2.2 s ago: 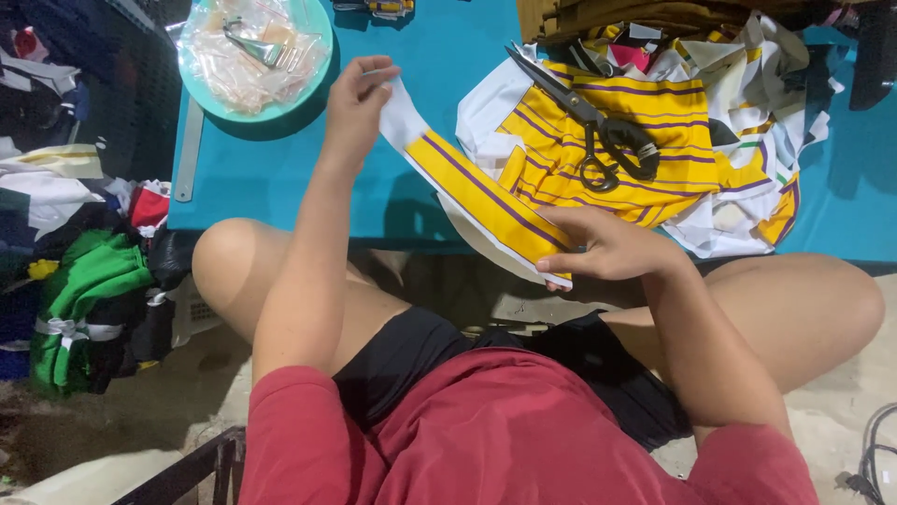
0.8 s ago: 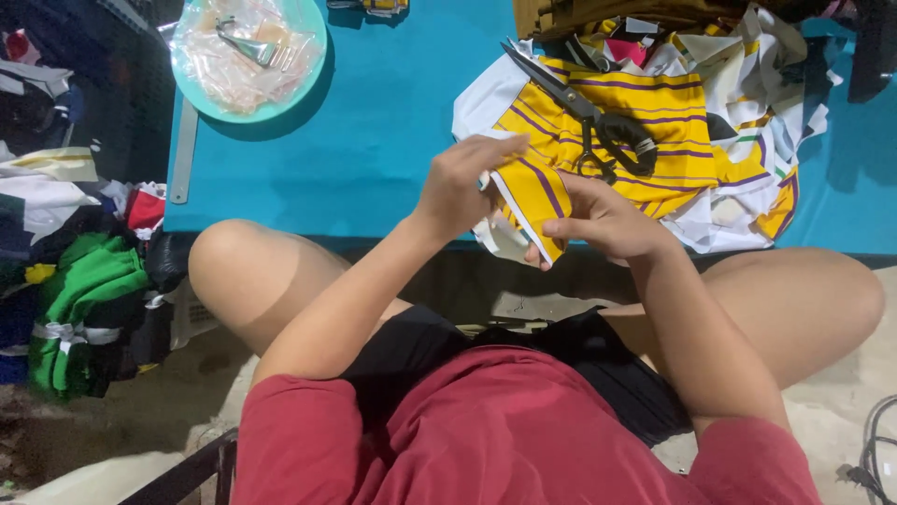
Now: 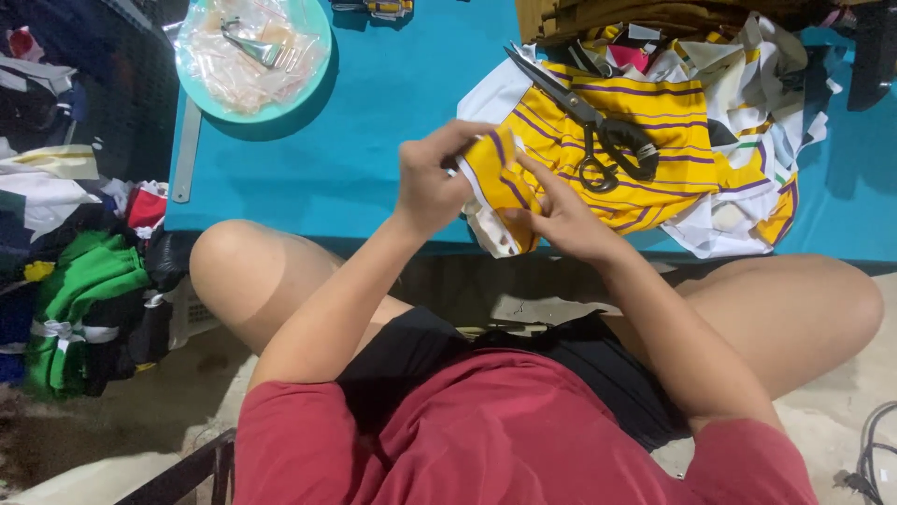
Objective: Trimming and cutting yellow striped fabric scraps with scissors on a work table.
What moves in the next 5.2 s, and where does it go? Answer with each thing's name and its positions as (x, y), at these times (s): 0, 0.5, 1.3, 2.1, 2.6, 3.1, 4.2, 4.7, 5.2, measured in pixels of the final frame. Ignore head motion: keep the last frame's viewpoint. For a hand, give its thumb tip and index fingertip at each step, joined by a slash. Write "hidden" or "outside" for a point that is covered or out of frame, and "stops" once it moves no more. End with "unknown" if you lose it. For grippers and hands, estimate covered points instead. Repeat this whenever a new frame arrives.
narrow yellow strip with purple stripe: (499, 182) (459, 153) (492, 157) (524, 165) (529, 174) (522, 178) (494, 155) (486, 154) (488, 161)
left hand: (486, 153)/(496, 131) (409, 91)/(412, 79) (396, 87)/(399, 77) (455, 172)/(464, 124) (526, 182)/(526, 177) (509, 147)/(506, 155) (470, 228)/(471, 215) (524, 192)/(530, 190) (530, 196)/(519, 154)
right hand: (516, 216)/(511, 164) (522, 219)/(525, 228) (598, 225)/(600, 218) (567, 182)/(571, 186) (543, 192)/(539, 197) (536, 195)/(534, 195) (593, 146)/(598, 138) (533, 188)/(528, 180) (533, 184)/(523, 192)

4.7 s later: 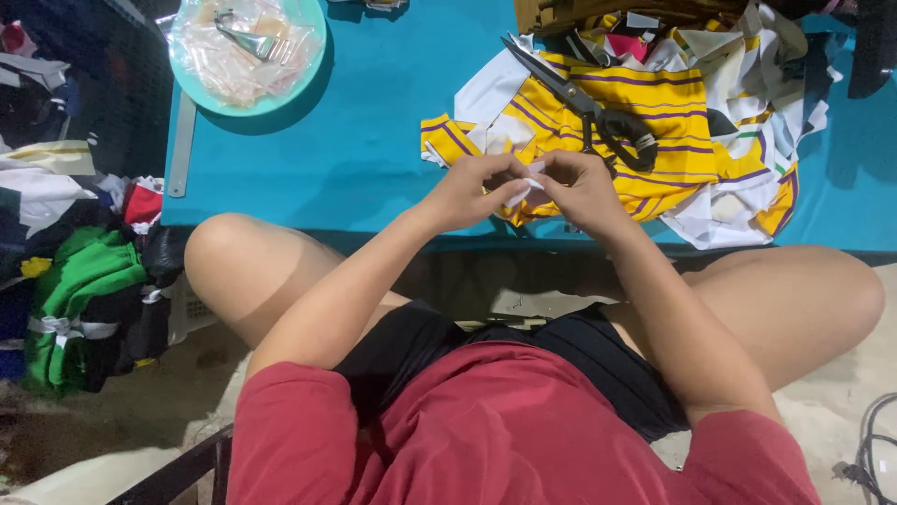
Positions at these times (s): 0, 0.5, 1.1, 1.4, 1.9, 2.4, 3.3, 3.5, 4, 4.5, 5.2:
narrow yellow strip with purple stripe: (484, 146) (485, 153) (505, 161) (507, 167) (508, 174) (570, 196) (531, 197) (506, 192) (515, 171) (614, 144) (545, 107)
left hand: (522, 184)/(528, 182) (528, 189)/(517, 146) (522, 185)/(516, 162) (524, 181)/(518, 160) (535, 192)/(519, 171) (508, 197)/(501, 206) (539, 182)/(539, 183) (518, 165)/(514, 165) (482, 181)/(480, 183) (439, 185)/(436, 191) (377, 99)/(362, 72)
right hand: (531, 181)/(526, 172) (531, 177)/(521, 184) (537, 179)/(536, 172) (535, 178)/(531, 172) (539, 188)/(541, 189) (690, 152)/(687, 136) (592, 155)/(596, 161) (579, 162)/(582, 167) (658, 122)/(660, 132) (863, 95)/(873, 87) (740, 98)/(739, 91)

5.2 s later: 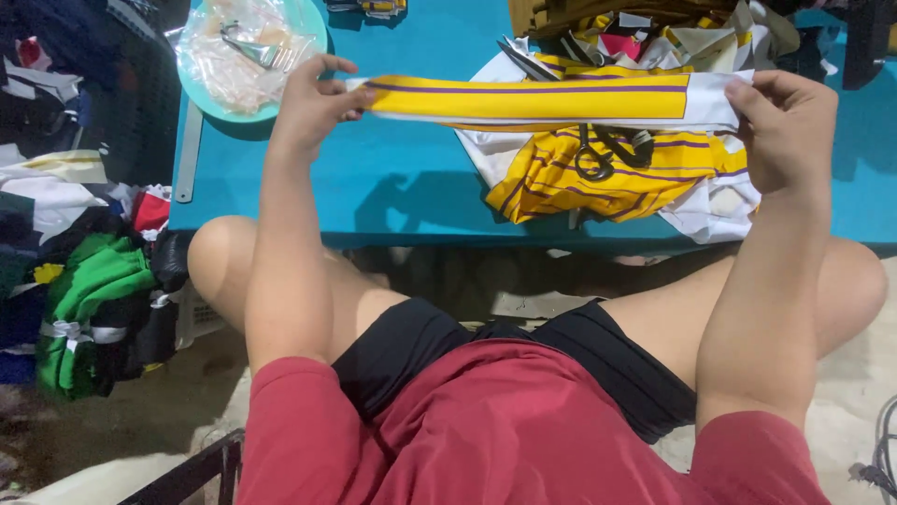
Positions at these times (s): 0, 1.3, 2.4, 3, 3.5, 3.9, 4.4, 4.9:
narrow yellow strip with purple stripe: (540, 101) (566, 97) (533, 102) (521, 104) (536, 146) (538, 152) (532, 144) (555, 148)
left hand: (372, 97)/(356, 69) (381, 102)/(388, 111) (374, 104)/(367, 74) (359, 84)/(350, 61) (510, 139)/(503, 115) (536, 159)/(529, 136) (515, 140)/(528, 120) (525, 169)/(525, 170)
right hand: (735, 88)/(734, 82) (785, 67)/(757, 53) (731, 65)/(729, 71) (706, 88)/(707, 80) (570, 131)/(572, 131) (545, 142)/(537, 141) (537, 146)/(537, 136) (585, 123)/(585, 120)

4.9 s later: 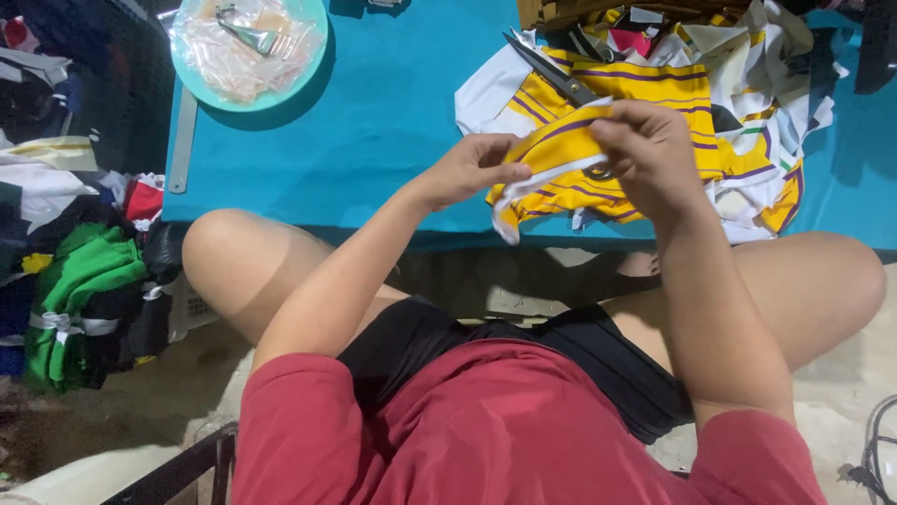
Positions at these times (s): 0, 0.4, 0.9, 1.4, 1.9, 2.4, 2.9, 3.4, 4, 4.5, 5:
narrow yellow strip with purple stripe: (558, 147) (577, 121) (542, 116) (523, 121) (523, 125) (523, 146) (529, 150) (517, 150) (514, 146) (453, 20) outside
left hand: (527, 168)/(527, 169) (489, 137)/(491, 117) (456, 116)/(457, 112) (440, 115)/(448, 112) (453, 108)/(457, 104) (521, 152)/(520, 142) (516, 152)/(502, 128) (495, 151)/(486, 134) (495, 138)/(503, 126) (433, 172)/(429, 149) (424, 173)/(418, 148)
right hand: (588, 122)/(588, 119) (669, 86)/(663, 77) (625, 105)/(627, 99) (600, 112)/(598, 112) (591, 116)/(591, 113) (532, 144)/(532, 135) (543, 146)/(541, 140) (548, 147)/(554, 139) (523, 149)/(526, 148) (474, 40)/(476, 37) outside

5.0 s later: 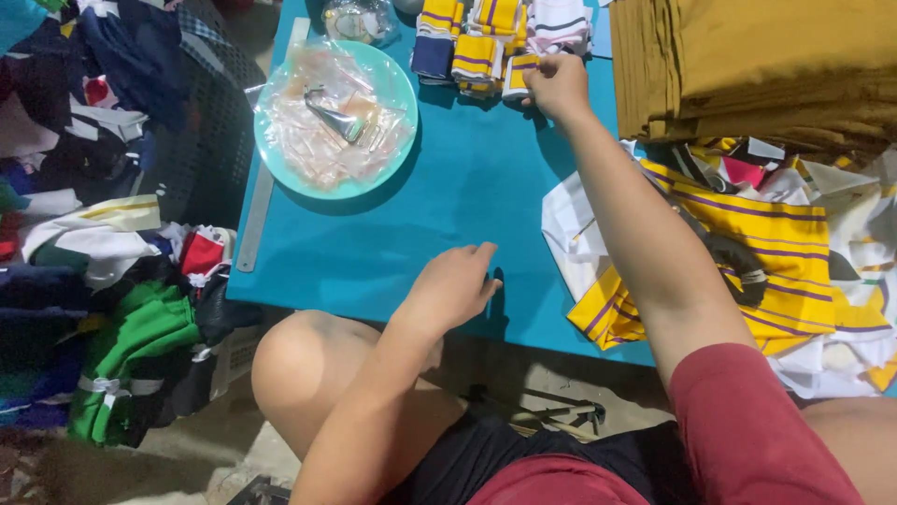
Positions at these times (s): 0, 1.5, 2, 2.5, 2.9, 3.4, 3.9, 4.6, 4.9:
narrow yellow strip with purple stripe: (521, 76) (523, 114) stops
black tailor scissors: (718, 252) (669, 230) (761, 275) (780, 253) outside stops
large yellow striped fabric with white edge: (722, 250) (688, 253) (674, 277) (617, 274) (607, 279) (589, 304) (680, 225) (635, 254) (614, 281)
left hand: (491, 283)/(486, 255) (556, 324)/(562, 316) (518, 284)/(518, 277) (471, 231)/(462, 224) (517, 235)/(522, 224) (540, 237)/(555, 229) (625, 262)/(592, 240) (607, 338)/(596, 342) (658, 286)/(760, 258)
right hand: (526, 70)/(533, 65) (630, 226)/(673, 195) (731, 255)/(768, 240) (765, 248)/(796, 239) (654, 328)/(665, 266) (716, 361)/(678, 361) (823, 238)/(896, 194) (725, 331)/(692, 308) (752, 379)/(747, 376)

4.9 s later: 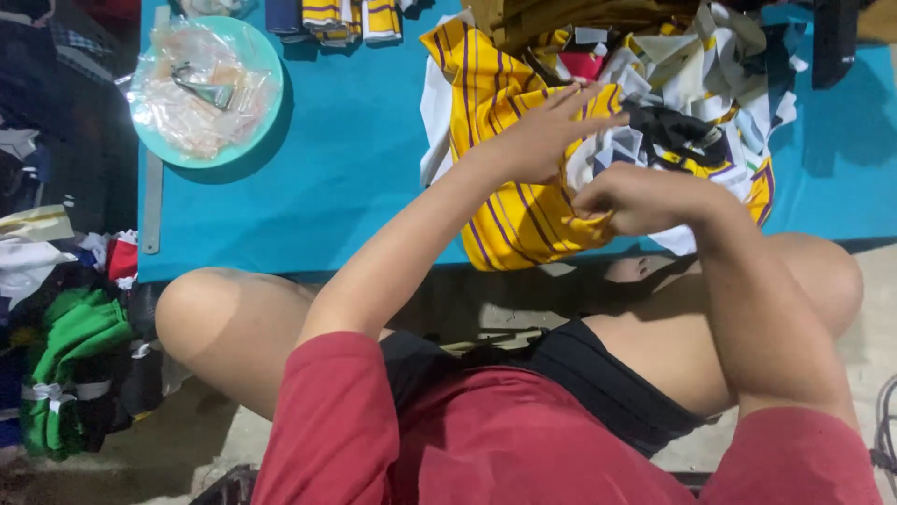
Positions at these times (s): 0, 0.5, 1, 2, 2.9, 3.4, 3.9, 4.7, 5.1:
large yellow striped fabric with white edge: (521, 182) (648, 125) (606, 199) (452, 196) (478, 169) (493, 150) (521, 143) (512, 128) (511, 109)
left hand: (551, 172)/(623, 120) (492, 205)/(470, 199) (492, 371)/(491, 371) (487, 245)/(485, 251) (499, 47)/(488, 7) (498, 238)/(497, 185) (449, 106)/(441, 84) (443, 123)/(446, 114) (438, 144)/(410, 137)
right hand: (623, 223)/(616, 220) (860, 62)/(847, 69) (792, 40)/(756, 49) (607, 171)/(594, 157) (573, 226)/(587, 229) (599, 140)/(585, 116) (626, 122)/(611, 107) (611, 136)/(605, 96) (603, 152)/(637, 141)

